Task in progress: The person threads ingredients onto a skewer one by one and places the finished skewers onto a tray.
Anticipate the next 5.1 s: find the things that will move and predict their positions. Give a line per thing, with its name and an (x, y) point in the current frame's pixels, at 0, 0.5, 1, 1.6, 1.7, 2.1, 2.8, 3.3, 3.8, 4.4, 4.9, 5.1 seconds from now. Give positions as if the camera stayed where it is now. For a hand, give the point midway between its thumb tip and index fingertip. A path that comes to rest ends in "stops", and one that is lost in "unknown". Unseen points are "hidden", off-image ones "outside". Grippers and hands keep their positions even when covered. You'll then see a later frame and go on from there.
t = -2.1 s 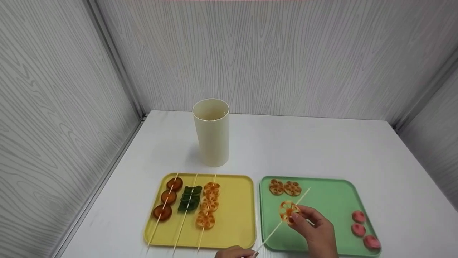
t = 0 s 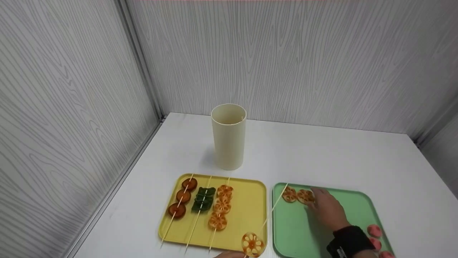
wooden skewer: hidden hidden (272, 219) (278, 217) (281, 218) (284, 220) (283, 222) (282, 223) (281, 225) (283, 220) stops
lotus root slice: hidden hidden (258, 241) (261, 239) (263, 239) (265, 242) (263, 244) (262, 245) (261, 246) (267, 240) stops
lotus root slice: (306, 196) (304, 196) (306, 200) (314, 189) (319, 186) (318, 186) (319, 186) (316, 188) (313, 191) (296, 204) (284, 215) (279, 219)
right hand: (306, 192) (302, 194) (302, 195) (313, 184) (318, 181) (318, 180) (320, 181) (318, 181) (314, 183) (300, 192) (284, 209) (279, 212)

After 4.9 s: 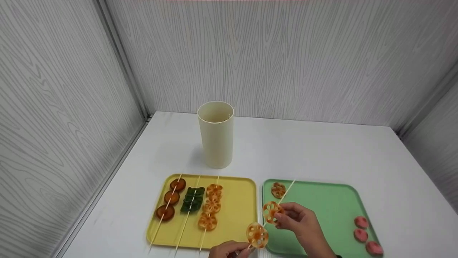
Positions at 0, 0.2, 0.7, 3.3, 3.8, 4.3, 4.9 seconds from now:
lotus root slice: (257, 235) (257, 234) (254, 234) hidden (250, 243) stops
lotus root slice: (273, 213) (268, 217) (265, 217) hidden (264, 228) stops
lotus root slice: (278, 190) (278, 190) (278, 190) (295, 189) (303, 184) (300, 186) (299, 188)
right hand: (273, 206) (269, 210) (265, 210) (295, 185) (305, 180) (303, 182) (301, 182)

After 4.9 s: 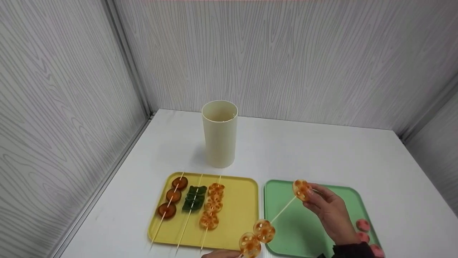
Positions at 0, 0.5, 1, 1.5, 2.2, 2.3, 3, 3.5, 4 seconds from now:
wooden skewer: (270, 223) (271, 224) (269, 224) (273, 224) (273, 221) (273, 221) (273, 220) (274, 220) (265, 214)
lotus root slice: (250, 245) (250, 247) (249, 247) (253, 246) (257, 241) (257, 241) (257, 239) (260, 240) (253, 231)
lotus root slice: (264, 231) (263, 232) (263, 232) (267, 232) (271, 226) (271, 225) (271, 225) (272, 224) (264, 216)
lotus root slice: (302, 190) (303, 192) (302, 192) (303, 194) (286, 206) (285, 207) (282, 209) (283, 208) (275, 201)
left hand: (230, 251) (232, 251) (237, 253) (240, 251) (246, 247) (246, 246) (247, 246) (249, 248) (242, 239)
right hand: (304, 184) (304, 185) (304, 187) (305, 189) (288, 200) (287, 201) (285, 203) (285, 201) (290, 204)

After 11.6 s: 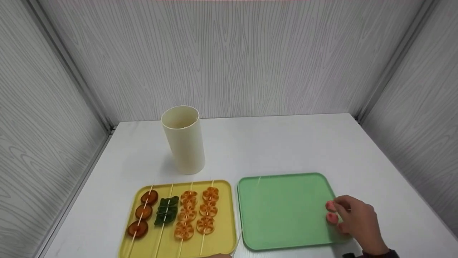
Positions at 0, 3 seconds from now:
round pink food piece: (333, 218) (288, 204)
right hand: (329, 200) (284, 198)

